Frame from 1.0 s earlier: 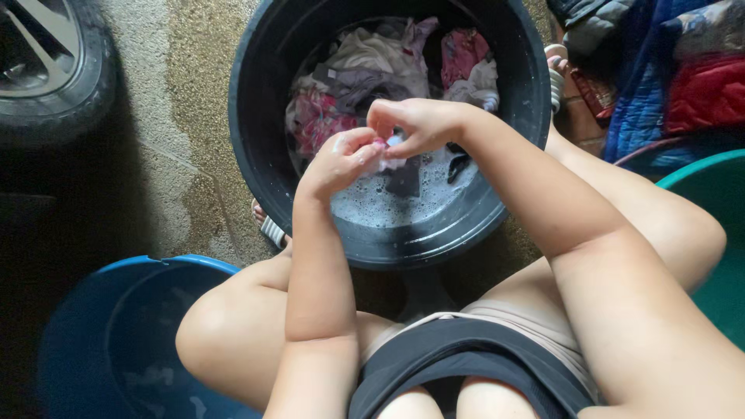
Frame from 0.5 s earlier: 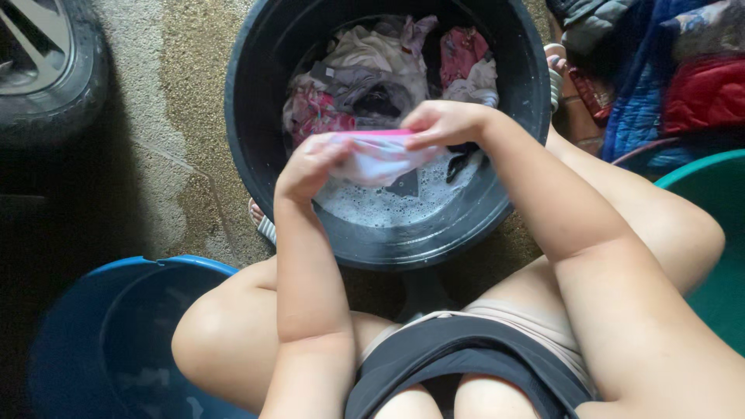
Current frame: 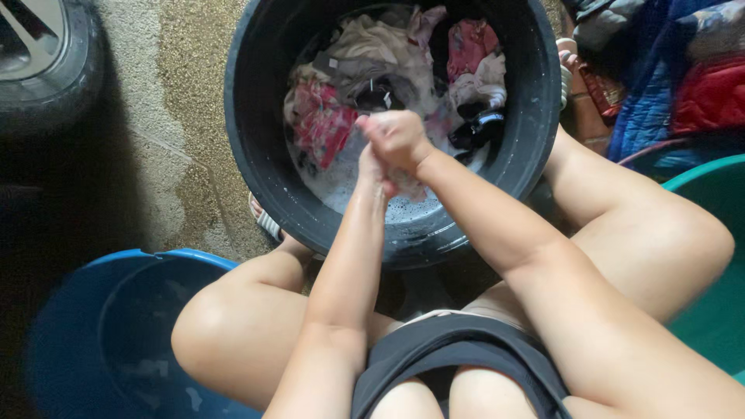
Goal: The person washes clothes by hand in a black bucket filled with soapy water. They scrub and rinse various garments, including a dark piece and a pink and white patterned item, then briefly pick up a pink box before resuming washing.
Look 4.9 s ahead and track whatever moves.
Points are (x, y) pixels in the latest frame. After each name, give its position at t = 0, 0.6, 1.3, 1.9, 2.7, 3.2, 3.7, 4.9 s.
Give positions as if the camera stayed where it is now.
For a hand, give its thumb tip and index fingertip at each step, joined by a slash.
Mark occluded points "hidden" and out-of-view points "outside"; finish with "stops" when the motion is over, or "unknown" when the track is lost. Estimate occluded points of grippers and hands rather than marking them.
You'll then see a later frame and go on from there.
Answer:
small white garment with pink trim: (384, 157) (388, 164) (376, 119) (396, 148) (398, 129) (391, 140) (408, 133) (387, 115)
left hand: (370, 130)/(395, 130) (382, 139)/(389, 125) (298, 107)/(341, 104) (394, 123)/(406, 139) (384, 108)/(390, 110) (377, 104)/(403, 103) (394, 101)/(418, 110) (341, 92)/(354, 111)
right hand: (360, 139)/(364, 148) (374, 120)/(377, 130) (449, 104)/(427, 101) (383, 117)/(389, 131) (405, 100)/(405, 107) (370, 127)/(366, 132) (379, 94)/(387, 100) (414, 81)/(385, 77)

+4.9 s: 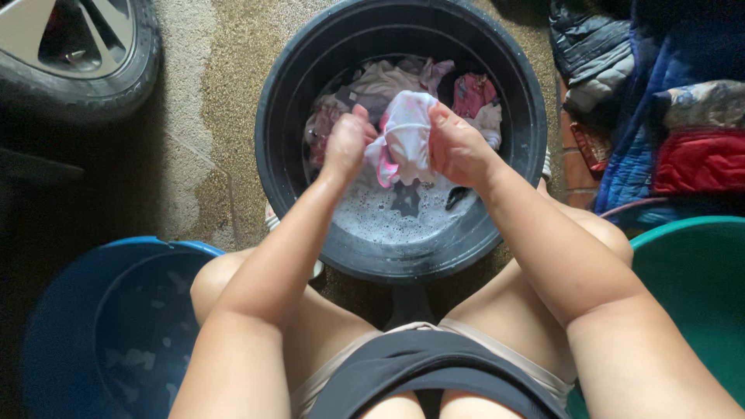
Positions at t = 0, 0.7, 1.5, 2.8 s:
small white garment with pink trim: (404, 137) (403, 128) (407, 130) (424, 128)
left hand: (364, 111)/(373, 130) (393, 116)/(411, 122) (411, 128)/(421, 137) (410, 146)/(416, 143)
right hand: (435, 109)/(408, 102) (387, 151)/(402, 156) (404, 117)/(400, 122) (431, 119)/(419, 119)

